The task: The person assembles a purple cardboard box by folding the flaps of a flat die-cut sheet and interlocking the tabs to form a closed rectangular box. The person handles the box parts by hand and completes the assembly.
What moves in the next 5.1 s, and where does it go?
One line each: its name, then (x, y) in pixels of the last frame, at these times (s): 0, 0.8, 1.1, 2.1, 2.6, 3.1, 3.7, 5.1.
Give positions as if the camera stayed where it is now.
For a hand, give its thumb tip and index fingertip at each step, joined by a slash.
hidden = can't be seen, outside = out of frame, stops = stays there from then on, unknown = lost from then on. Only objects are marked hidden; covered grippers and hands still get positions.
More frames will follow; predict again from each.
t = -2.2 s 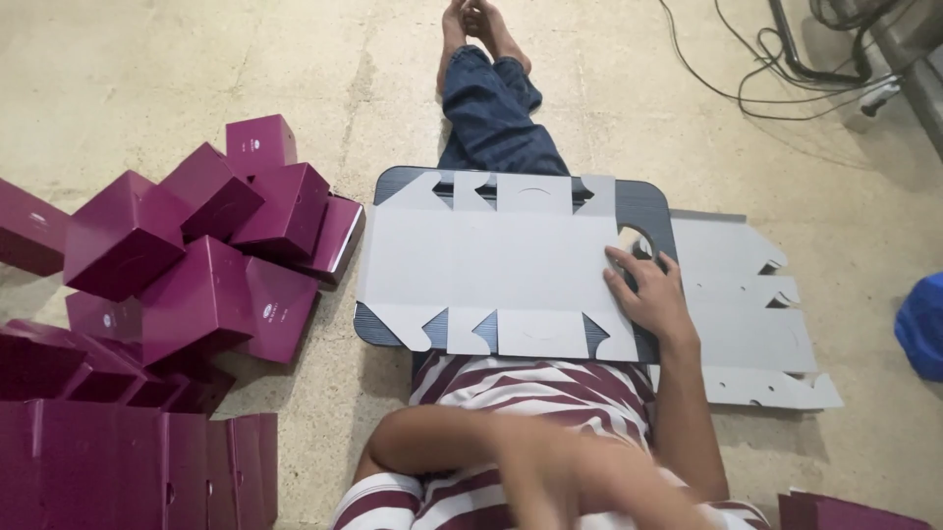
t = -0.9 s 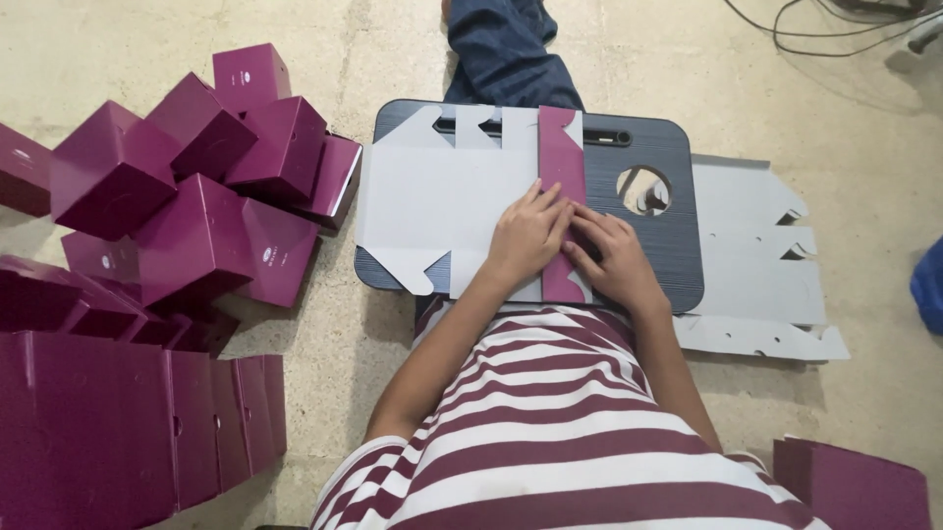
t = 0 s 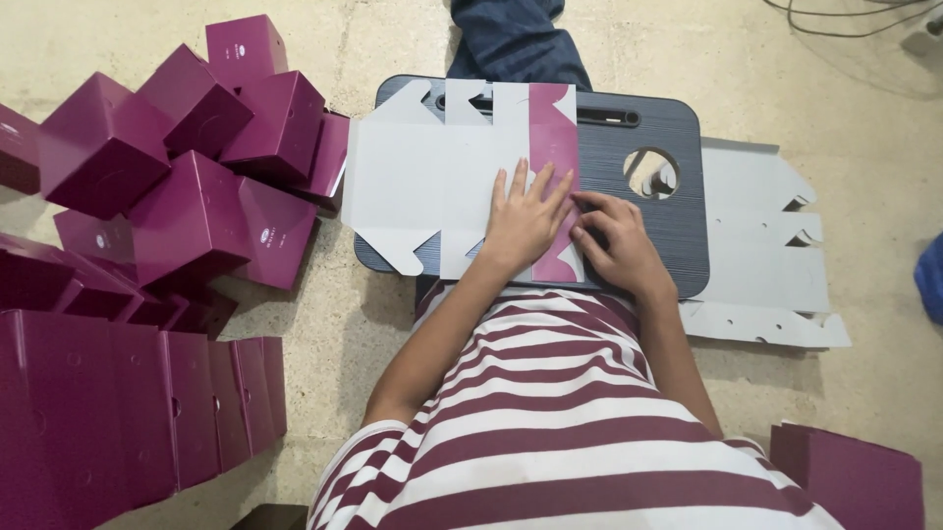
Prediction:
right hand: (570, 232)/(576, 230) (574, 212)/(581, 214) (575, 201)/(580, 200) (582, 121)/(585, 131) (573, 133)/(582, 133) (580, 131)/(583, 131) (580, 133)/(590, 119) (583, 120)/(590, 115)

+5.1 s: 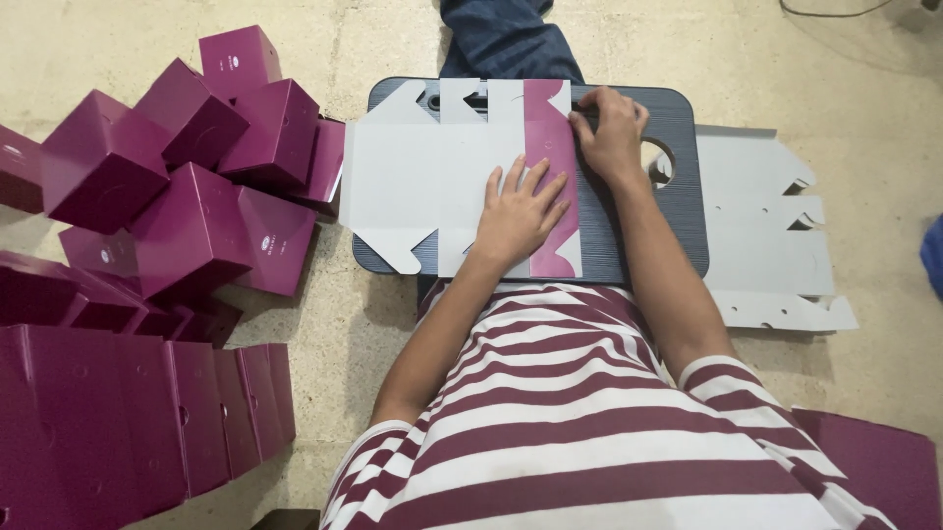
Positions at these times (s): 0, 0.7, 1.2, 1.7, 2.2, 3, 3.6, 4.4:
purple and white die-cut cardboard box sheet: (467, 175) (468, 176) (469, 176) (469, 176) (470, 178) (471, 174) (526, 166) (530, 173)
left hand: (566, 203)/(564, 174) (566, 204)/(564, 174) (561, 200)/(564, 175) (562, 199)/(565, 175) (577, 204)/(566, 176) (578, 195)/(564, 183) (526, 164)/(544, 145) (527, 194)/(521, 169)
right hand: (574, 113)/(581, 107) (570, 122)/(573, 83) (570, 157)/(563, 114) (572, 208)/(568, 158) (590, 226)/(585, 194) (594, 215)/(595, 199) (573, 228)/(581, 198) (555, 241)/(553, 210)

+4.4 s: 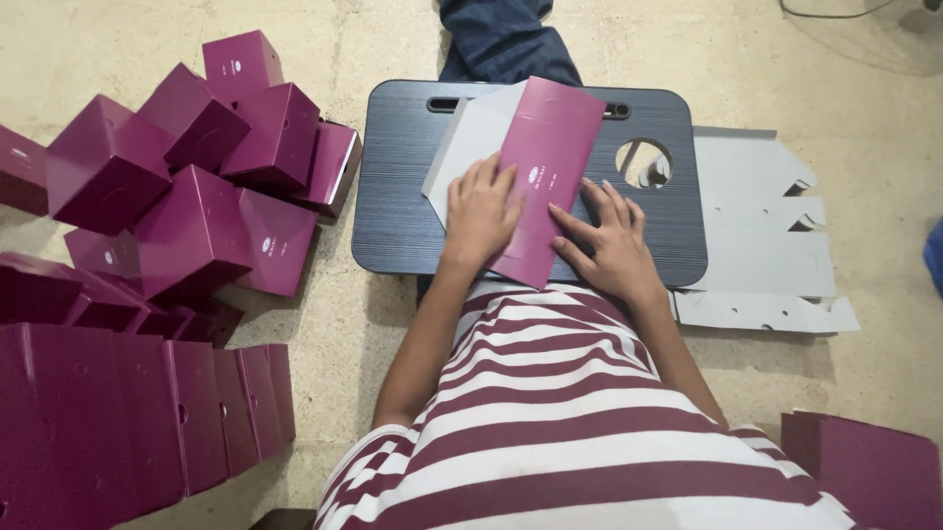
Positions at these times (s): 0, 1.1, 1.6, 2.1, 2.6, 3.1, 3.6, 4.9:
left hand: (524, 195)/(519, 170) (541, 204)/(536, 174) (544, 205)/(538, 173) (544, 204)/(537, 174) (545, 206)/(537, 174) (545, 205)/(537, 175) (545, 206)/(537, 174) (526, 185)/(516, 176)
right hand: (552, 241)/(550, 211) (551, 251)/(550, 244) (558, 204)/(567, 206) (579, 167)/(588, 169) (605, 141)/(610, 145) (549, 207)/(560, 204) (578, 163)/(589, 170) (556, 208)/(559, 174)

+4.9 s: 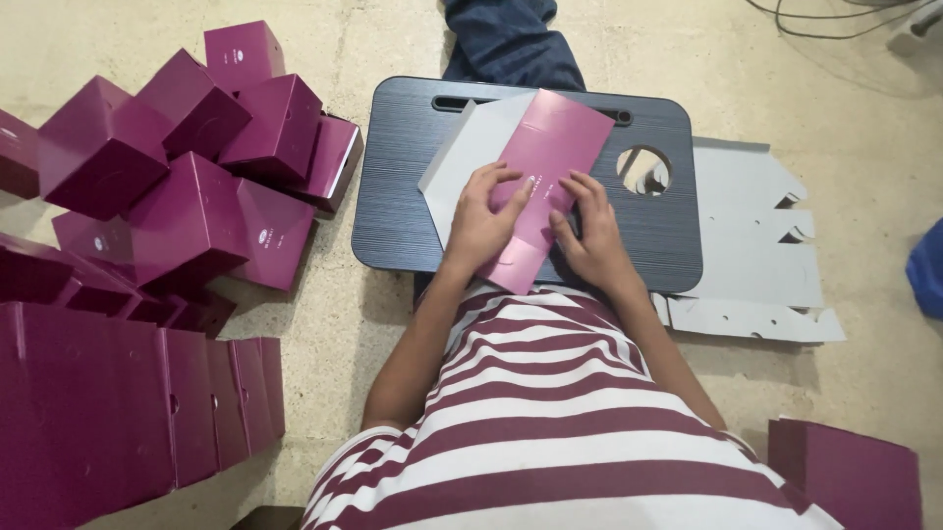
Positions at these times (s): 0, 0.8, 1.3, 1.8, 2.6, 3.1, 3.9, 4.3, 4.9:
purple and white die-cut cardboard box sheet: (526, 183) (517, 182) (514, 184) (509, 193) (506, 176) (530, 181) (566, 171) (573, 169) (577, 166)
left hand: (532, 184)/(521, 175) (556, 210)/(539, 177) (567, 221)/(530, 147) (558, 247)/(592, 178) (559, 231)/(570, 207) (428, 190)/(395, 170) (477, 163)/(455, 146) (492, 180)/(485, 171) (513, 180)/(491, 164)
right hand: (560, 209)/(564, 176) (560, 206)/(565, 165) (627, 227)/(599, 159) (630, 248)/(599, 166) (624, 213)/(626, 159) (693, 192)/(678, 147) (712, 200)/(697, 143) (713, 201)/(700, 142) (697, 194)/(677, 140)

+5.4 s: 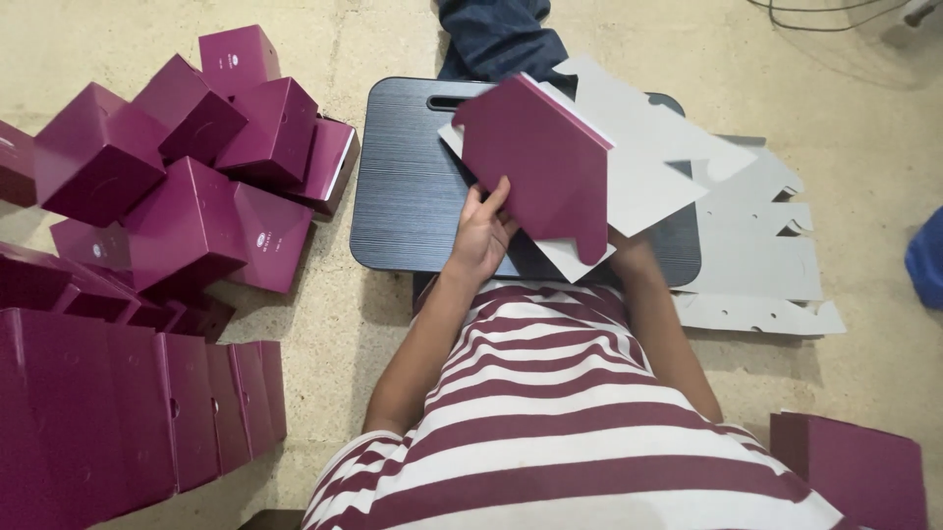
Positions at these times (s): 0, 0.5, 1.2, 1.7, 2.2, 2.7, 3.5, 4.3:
purple and white die-cut cardboard box sheet: (563, 162) (529, 148) (521, 153) (542, 152) (550, 153) (551, 159) (555, 161) (556, 187)
left hand: (507, 175)/(498, 172) (528, 192)/(505, 167) (536, 205)/(545, 218) (526, 196)/(548, 223) (527, 200)/(545, 228) (504, 188)/(528, 224) (451, 189)/(496, 199) (432, 176)/(468, 172)
right hand: (585, 214)/(573, 185) (561, 225)/(549, 226) (575, 213)/(556, 231) (577, 207)/(556, 240) (573, 208)/(549, 238) (571, 211)/(547, 240) (569, 207)/(545, 239) (543, 229)/(536, 244)

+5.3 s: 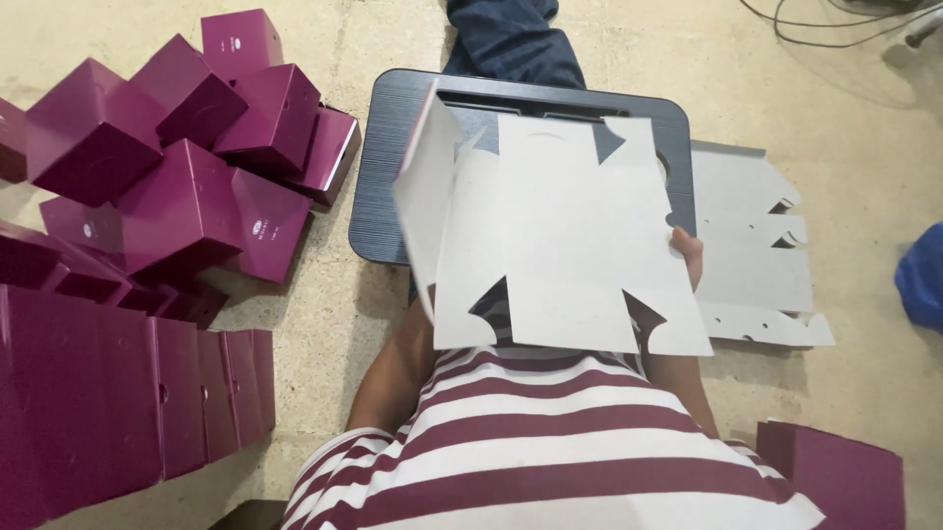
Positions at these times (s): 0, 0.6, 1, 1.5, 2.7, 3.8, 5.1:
purple and white die-cut cardboard box sheet: (542, 228) (501, 199) (495, 159) (492, 138) (487, 137) (501, 153) (506, 156)
left hand: (496, 190)/(527, 205) (561, 235)/(556, 238) (586, 239)/(562, 224) (574, 200)/(569, 200) (564, 200)/(574, 230) (584, 220)/(567, 205) (574, 210)/(575, 235)
right hand: (680, 227)/(632, 199) (637, 212)/(612, 201) (604, 200)/(599, 211) (597, 211)/(577, 232) (588, 213)/(568, 241) (606, 203)/(596, 237) (585, 214)/(570, 238)

